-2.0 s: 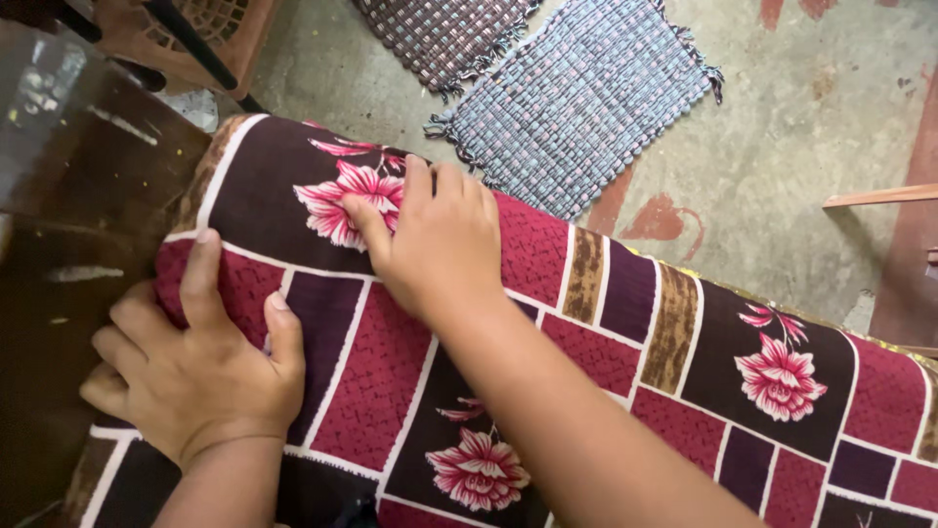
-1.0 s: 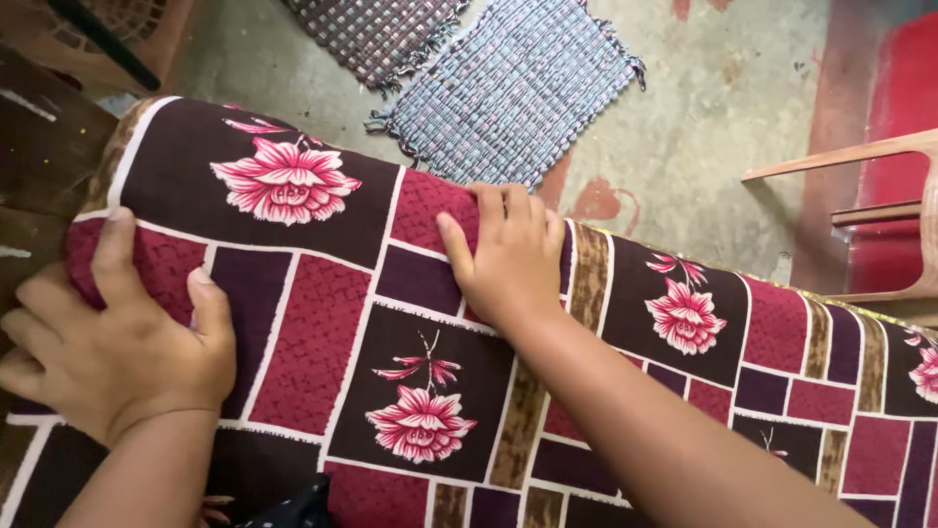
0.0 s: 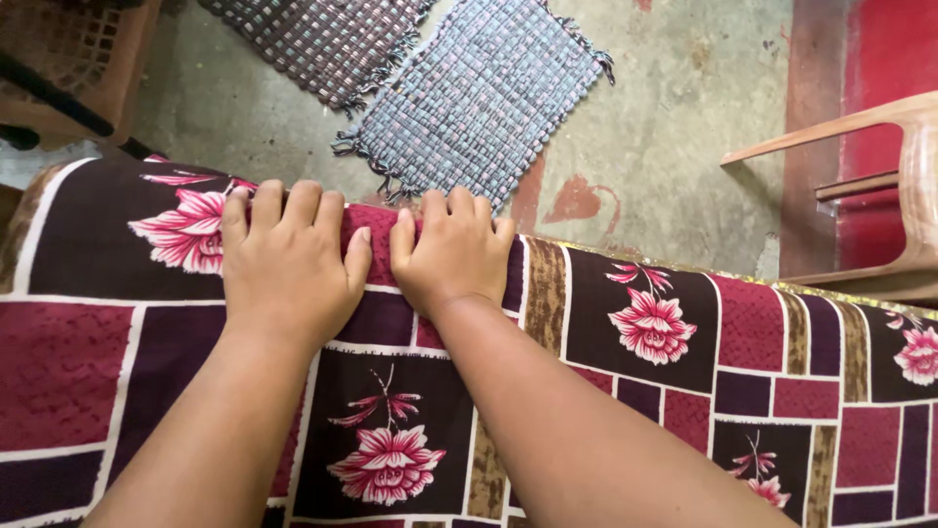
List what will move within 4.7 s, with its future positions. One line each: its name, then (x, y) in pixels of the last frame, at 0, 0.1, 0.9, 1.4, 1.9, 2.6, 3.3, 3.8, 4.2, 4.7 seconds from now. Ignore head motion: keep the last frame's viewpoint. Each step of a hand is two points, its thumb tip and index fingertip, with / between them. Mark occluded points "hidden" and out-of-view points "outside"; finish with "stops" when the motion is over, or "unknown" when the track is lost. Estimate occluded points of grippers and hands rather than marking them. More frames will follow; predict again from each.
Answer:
maroon floral patchwork bedsheet: (462, 389) (464, 388) (468, 380) (486, 364) (499, 366) (495, 366) (504, 370) (527, 367) stops
left hand: (364, 233)/(330, 206) (369, 233)/(333, 208) (360, 199)/(329, 206) (354, 196)/(328, 213) (352, 200)/(326, 215) (356, 198)/(330, 213) (339, 196)/(322, 213) (327, 206)/(311, 215) (323, 211)/(307, 221) (338, 201)/(315, 213)
right hand: (402, 214)/(426, 215) (403, 216)/(427, 214) (399, 216)/(422, 210) (442, 219)/(458, 225) (446, 214)/(454, 207) (397, 222)/(420, 235) (370, 217)/(390, 223) (475, 278)/(512, 227) (475, 237)/(499, 250) (479, 237)/(491, 253)

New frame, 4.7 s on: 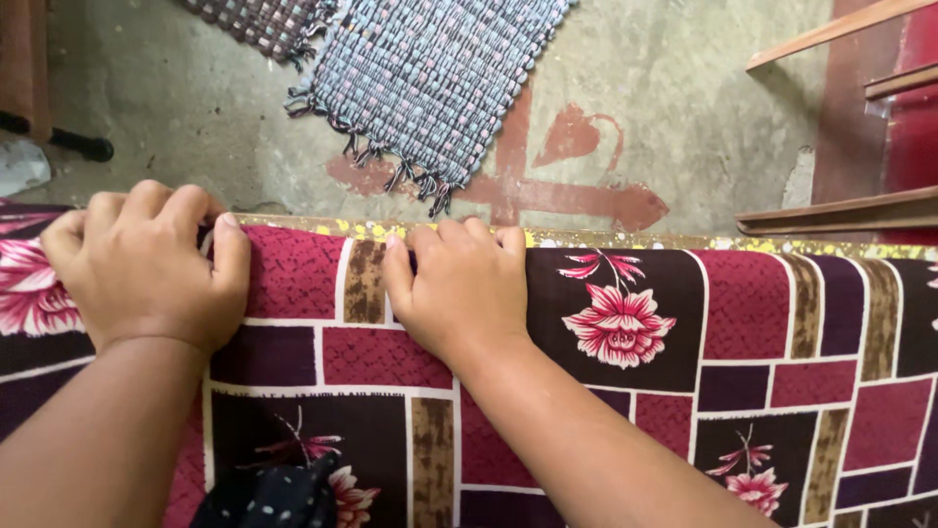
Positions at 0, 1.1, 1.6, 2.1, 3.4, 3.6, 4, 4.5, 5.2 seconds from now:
maroon floral patchwork bedsheet: (469, 389) (575, 418) (616, 423) (624, 413) (684, 431) (703, 437) (814, 459) (853, 464) (872, 499)
left hand: (224, 216)/(203, 233) (391, 245)/(379, 239) (410, 242)/(371, 246) (397, 246)/(363, 253) (375, 252)/(351, 252) (358, 254)/(340, 251) (637, 303)/(614, 244) (654, 257)/(605, 258) (754, 270)/(707, 251)
right hand: (394, 246)/(420, 257) (411, 228)/(428, 211) (538, 262)/(552, 241) (569, 239)/(580, 245) (737, 317)/(830, 277) (728, 313)/(822, 276) (727, 311)/(826, 274) (729, 314)/(826, 274) (738, 318)/(823, 272)

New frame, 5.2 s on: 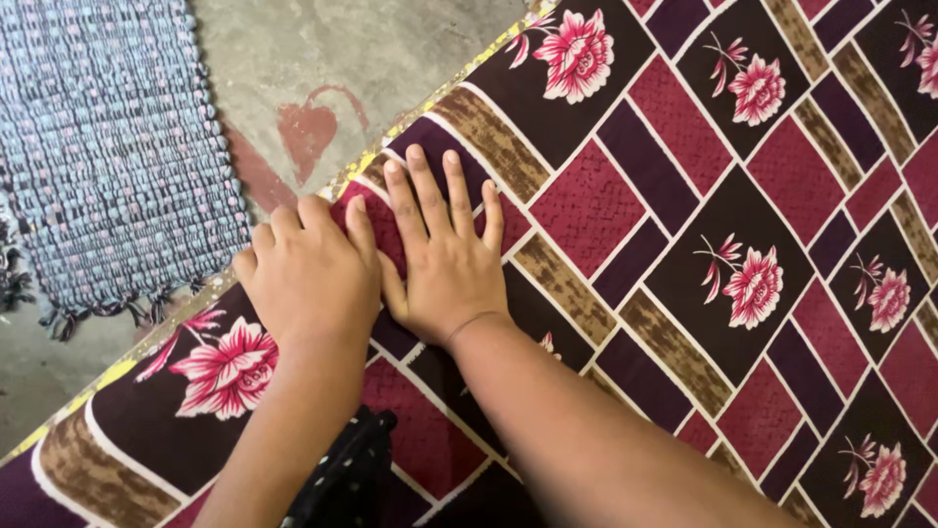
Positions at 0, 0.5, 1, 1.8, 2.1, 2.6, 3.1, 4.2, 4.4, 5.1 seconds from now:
maroon floral patchwork bedsheet: (601, 301) (655, 246) (728, 177) (713, 176) (726, 183) (735, 200) (741, 194) (772, 163) (785, 156) (784, 139)
left hand: (351, 208)/(316, 220) (342, 198)/(316, 211) (337, 200)/(316, 221) (338, 203)/(313, 219) (335, 203)/(312, 218) (503, 149)/(434, 95) (475, 97)/(421, 137) (558, 39)/(500, 72) (557, 37)/(499, 68) (548, 40)/(494, 61)
right hand: (380, 256)/(394, 163) (377, 259)/(396, 167) (384, 183)/(396, 133) (490, 140)/(524, 56) (598, 108)/(662, 36) stops

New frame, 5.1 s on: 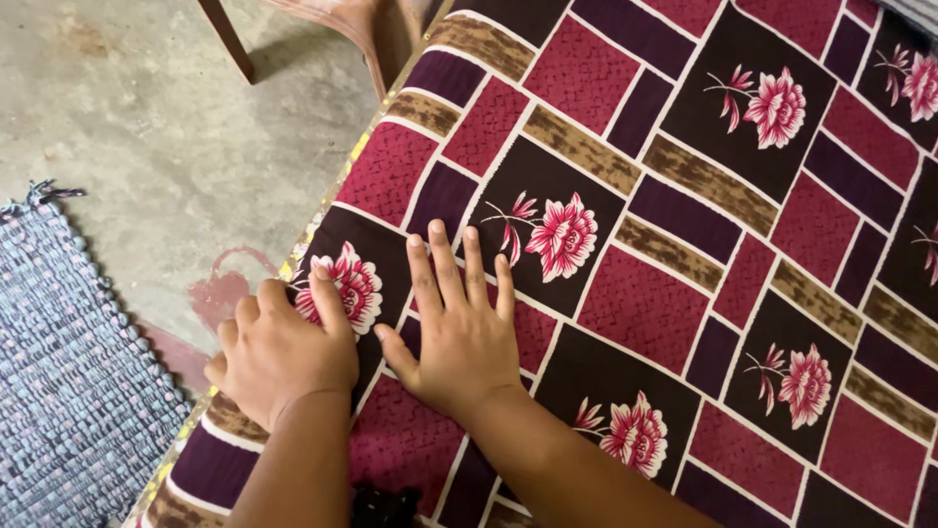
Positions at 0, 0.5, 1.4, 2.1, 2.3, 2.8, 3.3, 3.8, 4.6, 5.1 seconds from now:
maroon floral patchwork bedsheet: (601, 286) (588, 259) (577, 242) (571, 227) (569, 223) (569, 227) (598, 221) (636, 275) (626, 237) (645, 210)
left hand: (317, 270)/(282, 295) (317, 273)/(285, 300) (314, 276)/(280, 299) (311, 281)/(276, 303) (311, 279)/(276, 302) (311, 282)/(277, 300) (314, 282)/(281, 306) (317, 270)/(276, 268) (439, 132)/(369, 145) (423, 113)/(375, 122)
right hand: (384, 327)/(419, 236) (359, 297)/(379, 207) (330, 185)/(333, 180) (341, 169)/(334, 153) (325, 203)/(324, 185) (308, 240)/(347, 224) (334, 206)/(349, 118) (461, 124)/(534, 53) (463, 132)/(529, 56) (463, 134)/(529, 54)

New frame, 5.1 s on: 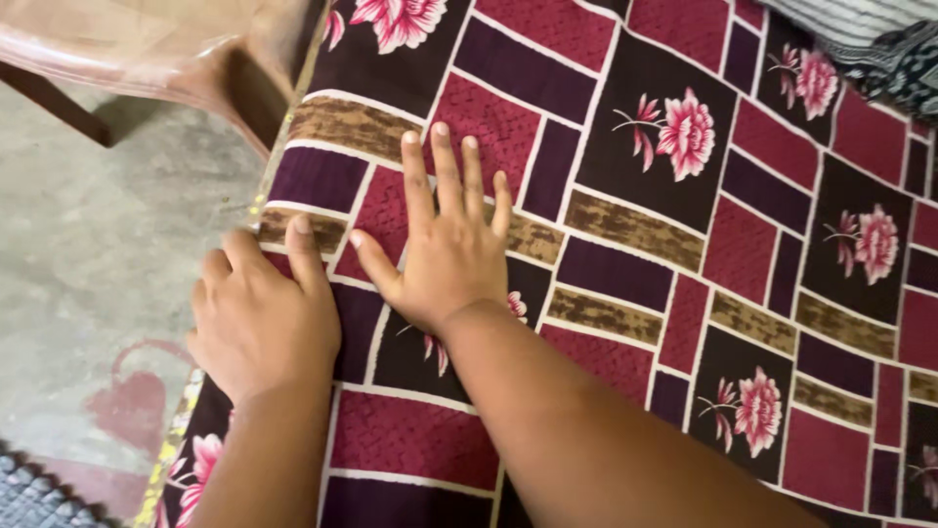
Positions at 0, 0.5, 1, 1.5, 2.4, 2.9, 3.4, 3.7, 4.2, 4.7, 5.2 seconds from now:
maroon floral patchwork bedsheet: (579, 286) (577, 284) (595, 267) (614, 238) (592, 195) (590, 170) (591, 162) (601, 146) (584, 138) (597, 132) (610, 114)
left hand: (306, 223)/(251, 238) (362, 154)/(282, 173) (317, 121)/(295, 182) (325, 124)/(291, 174) (321, 128)/(281, 175) (316, 134)/(279, 175) (309, 131)/(279, 168) (362, 129)/(328, 64) (377, 5)/(340, 32) outside outside
right hand: (361, 234)/(418, 134) (368, 257)/(414, 136) (371, 243)/(413, 137) (375, 227)/(412, 136) (393, 102)/(445, 4) (409, 40)/outside (412, 38)/outside (409, 33)/outside (410, 36)/outside (412, 37)/outside (423, 41)/outside

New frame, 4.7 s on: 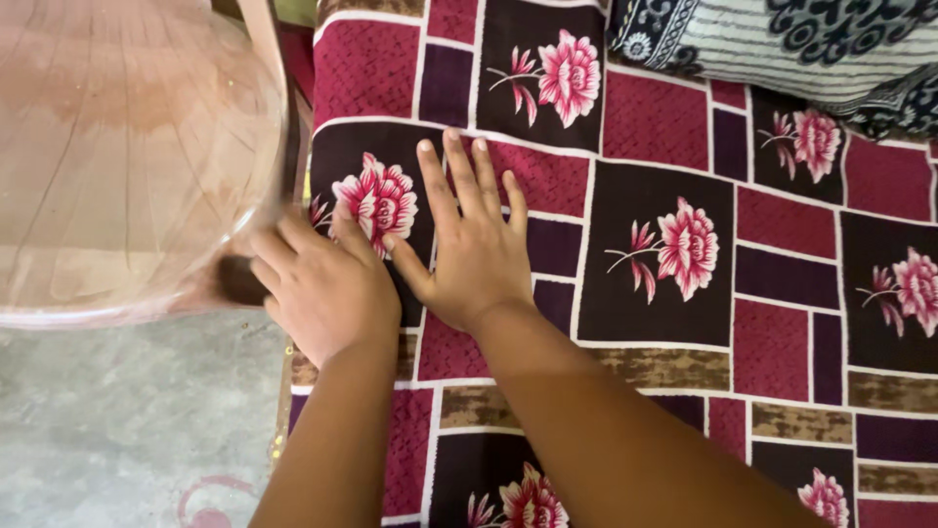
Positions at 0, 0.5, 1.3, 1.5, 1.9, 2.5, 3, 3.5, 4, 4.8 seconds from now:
maroon floral patchwork bedsheet: (601, 301) (610, 267) (615, 222) (615, 205) (608, 185) (607, 175) (600, 150) (596, 150) (593, 131) (602, 102)
left hand: (346, 207)/(294, 209) (394, 107)/(319, 152) (343, 96)/(330, 159) (342, 98)/(323, 156) (344, 107)/(314, 158) (343, 110)/(314, 158) (357, 99)/(310, 75) (420, 13)/(325, 34) outside/(328, 43) outside/(325, 42)
right hand: (394, 240)/(431, 145) (405, 237)/(433, 141) (409, 226)/(435, 141) (412, 218)/(437, 136) (437, 102)/(471, 21) (427, 35)/outside (427, 34)/outside (432, 34)/outside (432, 31)/outside (431, 11)/outside

